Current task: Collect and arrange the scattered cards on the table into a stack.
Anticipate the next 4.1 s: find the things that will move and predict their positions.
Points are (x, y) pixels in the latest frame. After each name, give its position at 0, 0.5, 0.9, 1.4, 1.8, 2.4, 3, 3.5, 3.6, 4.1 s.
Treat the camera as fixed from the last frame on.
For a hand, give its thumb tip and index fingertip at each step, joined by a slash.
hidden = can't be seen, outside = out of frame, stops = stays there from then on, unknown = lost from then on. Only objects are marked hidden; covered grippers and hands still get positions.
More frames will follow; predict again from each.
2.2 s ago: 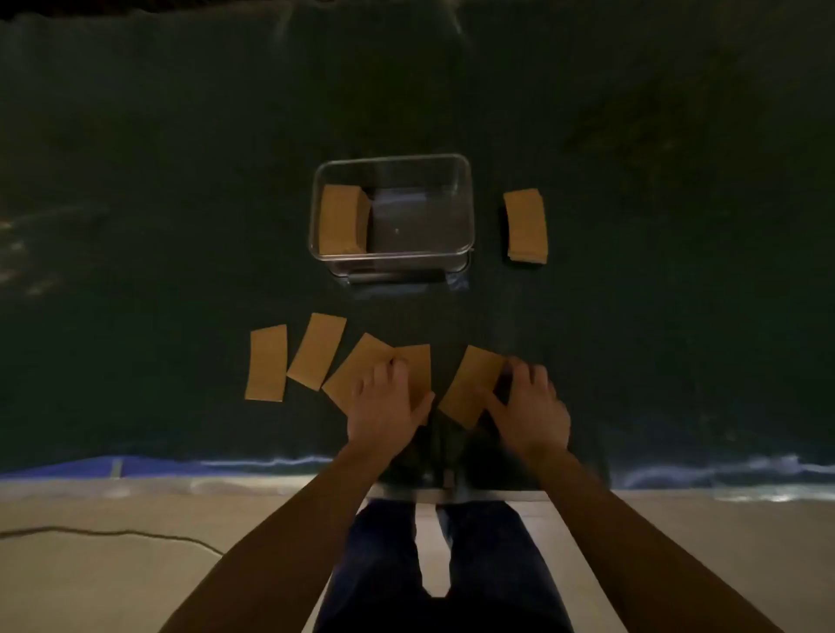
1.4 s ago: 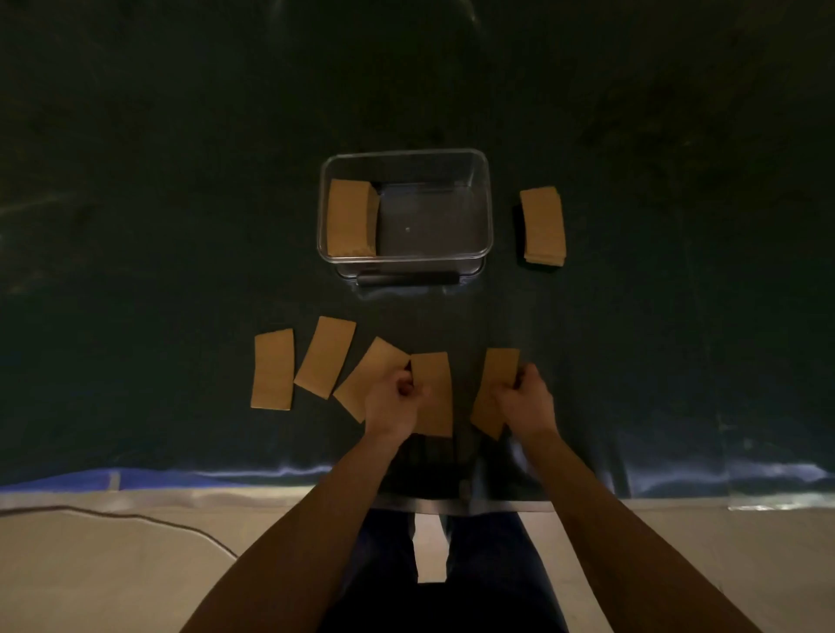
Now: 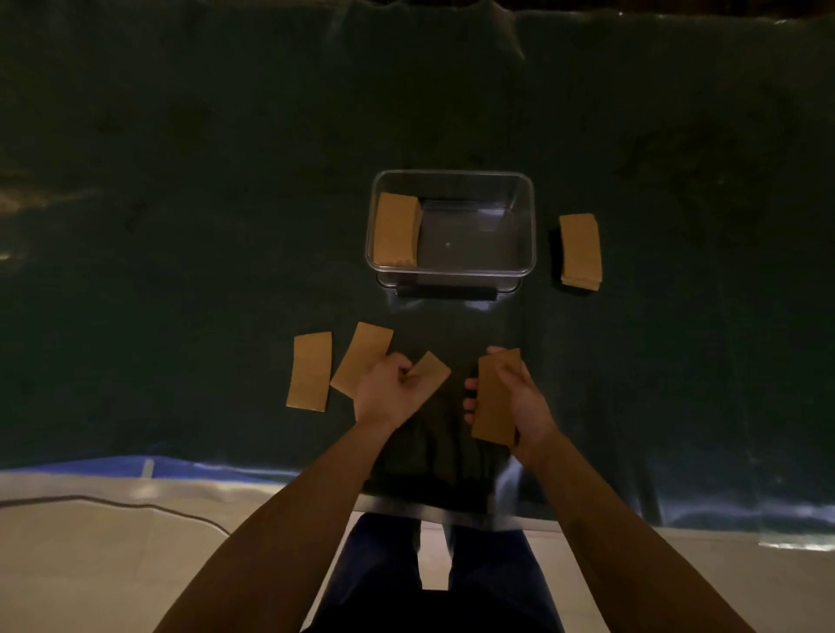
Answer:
brown cardboard card: (497, 397) (488, 392) (488, 388) (455, 381) (439, 373) (424, 392) (434, 384) (412, 379) hidden hidden
brown cardboard card: (420, 382) (374, 363) (386, 365) hidden hidden hidden hidden hidden hidden hidden
brown cardboard card: (309, 372) (309, 372) (309, 372) (309, 372) (309, 372) (309, 372) (313, 362) (372, 371) (393, 382) hidden
left hand: (416, 376)/(410, 372) (370, 352)/(355, 350) (389, 351)/(376, 345) (453, 365)/(441, 364) (466, 342)/(458, 320) (448, 353)/(442, 333) (333, 362)/(287, 356) (357, 358)/(359, 358) (379, 365)/(379, 362) (384, 321)/(382, 305)
right hand: (496, 362)/(487, 351) (491, 355)/(482, 346) (483, 353)/(481, 337) (450, 352)/(443, 329) (423, 378)/(445, 324) (398, 389)/(405, 364) (426, 371)/(422, 340) (397, 343)/(401, 334) (381, 342)/(386, 331) (379, 357)/(383, 324)

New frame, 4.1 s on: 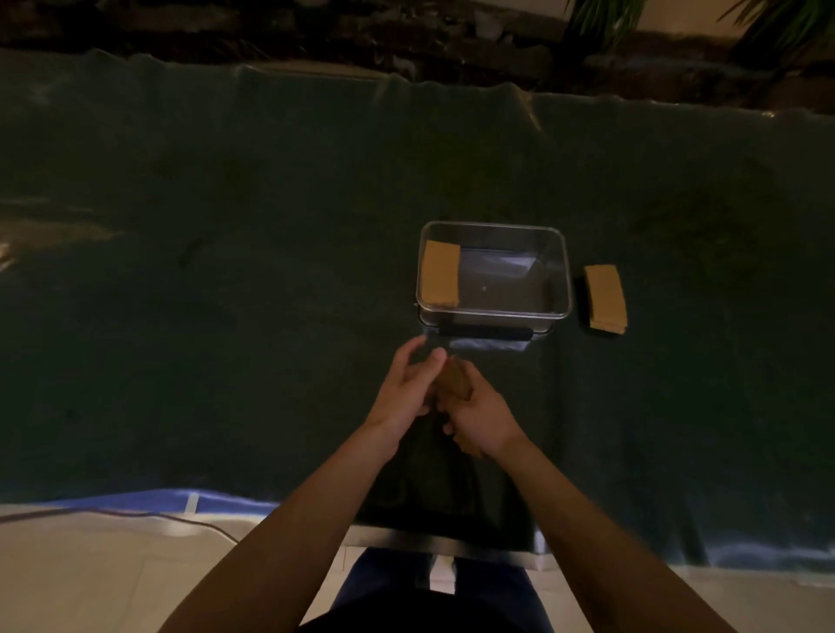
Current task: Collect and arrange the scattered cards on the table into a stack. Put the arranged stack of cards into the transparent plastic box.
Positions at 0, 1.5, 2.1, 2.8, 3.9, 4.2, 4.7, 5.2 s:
stack of brown cardboard cards: (605, 298) (605, 298) (605, 298) (603, 293) (620, 303) (577, 353) (397, 383) (400, 403)
left hand: (451, 356)/(441, 342) (724, 327)/(690, 303) (686, 293)/(652, 280) (595, 277)/(592, 277) (624, 303)/(622, 303) (612, 341)/(581, 331) (417, 380)/(406, 371) (413, 398)/(396, 353)
right hand: (439, 391)/(440, 360) (657, 361)/(655, 324) (650, 329)/(656, 303) (624, 280)/(619, 287) (623, 318)/(640, 301) (584, 379)/(580, 343) (387, 402)/(395, 379) (377, 407)/(385, 383)

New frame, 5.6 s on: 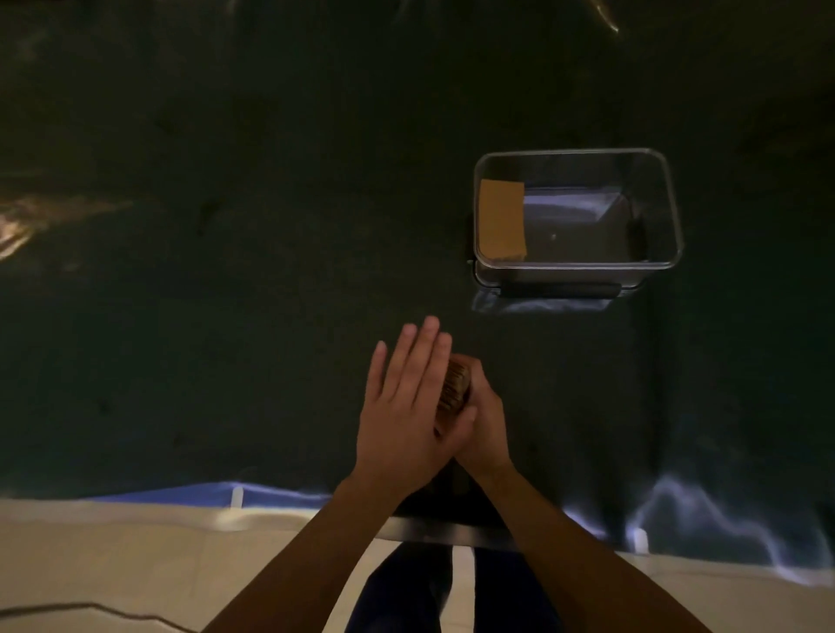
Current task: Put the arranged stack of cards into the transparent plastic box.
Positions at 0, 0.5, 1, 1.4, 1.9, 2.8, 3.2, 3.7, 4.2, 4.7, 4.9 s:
stack of brown cardboard cards: (453, 389) (452, 392) (434, 388) (382, 371) (393, 372) (406, 374) (415, 373) (412, 376) (411, 376) (407, 376) (414, 375)
left hand: (469, 402)/(440, 336) (473, 406)/(448, 336) (442, 376)/(443, 344) (381, 361)/(374, 346) (322, 356)/(311, 330) (387, 354)/(386, 340) (370, 353)/(389, 340) (370, 355)/(383, 343) (383, 364)/(387, 353) (391, 396)/(379, 362) (391, 395)/(379, 363)
right hand: (426, 393)/(440, 363) (424, 394)/(441, 365) (420, 393)/(434, 361) (399, 391)/(396, 349) (406, 397)/(407, 352) (399, 391)/(412, 349) (466, 346)/(435, 339) (440, 354)/(424, 354) (412, 397)/(426, 353) (413, 398)/(427, 354) (423, 399)/(446, 359)

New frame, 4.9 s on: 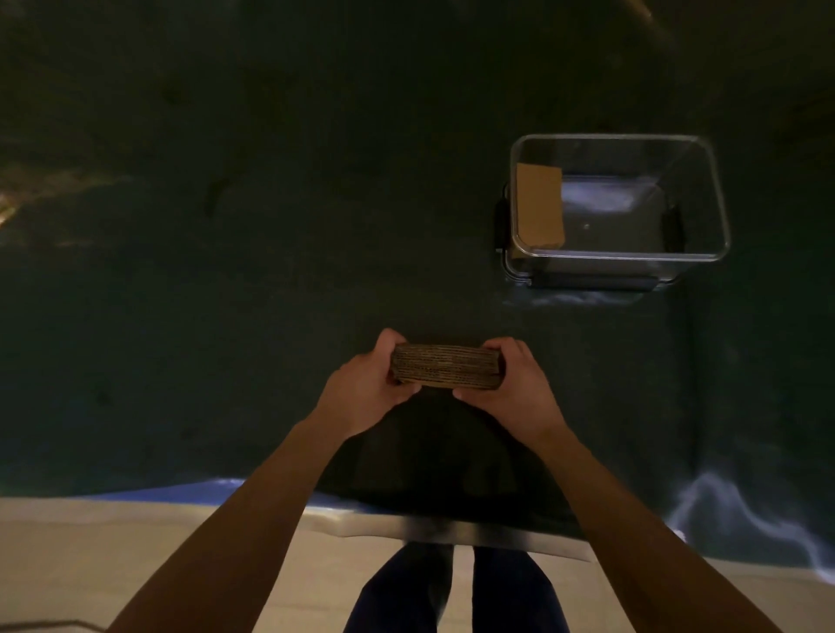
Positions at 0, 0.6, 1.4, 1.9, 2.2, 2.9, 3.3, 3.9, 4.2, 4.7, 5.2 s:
stack of brown cardboard cards: (446, 365) (445, 363) (446, 364) (454, 363) (452, 326) (562, 331) (684, 281) (821, 199) (784, 167) (699, 167) (670, 212)
left hand: (419, 386)/(408, 352) (422, 382)/(410, 352) (426, 384)/(409, 361) (434, 394)/(430, 359) (446, 344)/(433, 308) (579, 285)/(554, 288) (721, 238)/(679, 235) outside/(828, 157) (808, 144)/(751, 157) (706, 155)/(669, 159) (666, 201)/(650, 203)
right hand: (454, 391)/(478, 350) (456, 382)/(484, 346) (458, 381)/(486, 352) (460, 391)/(485, 361) (450, 371)/(464, 352) (594, 264)/(571, 278) (724, 224)/(692, 230) outside/(794, 160) (815, 109)/(767, 135) (783, 105)/(741, 139) (721, 179)/(695, 175)

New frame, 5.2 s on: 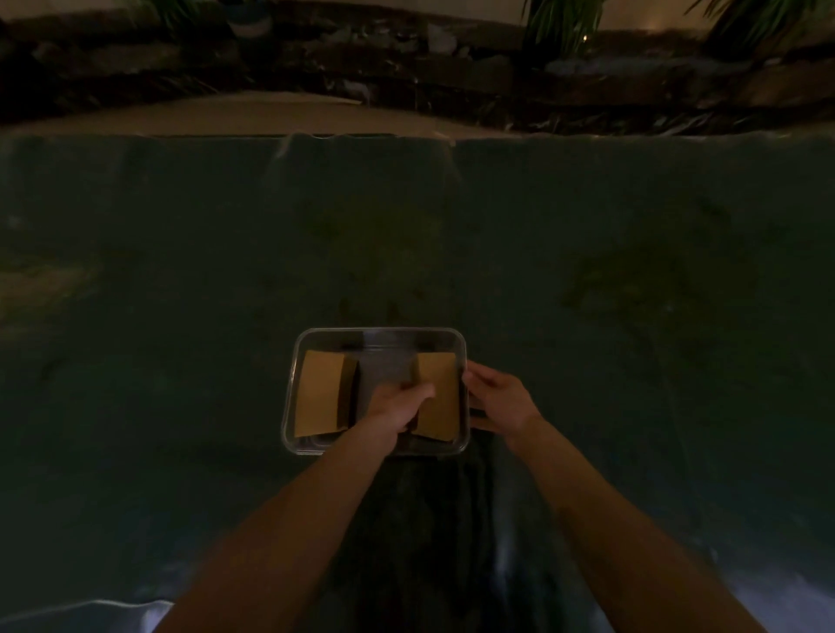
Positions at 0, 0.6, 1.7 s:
left hand: (433, 386)/(420, 387) (438, 386)/(433, 386) (436, 388)/(435, 399)

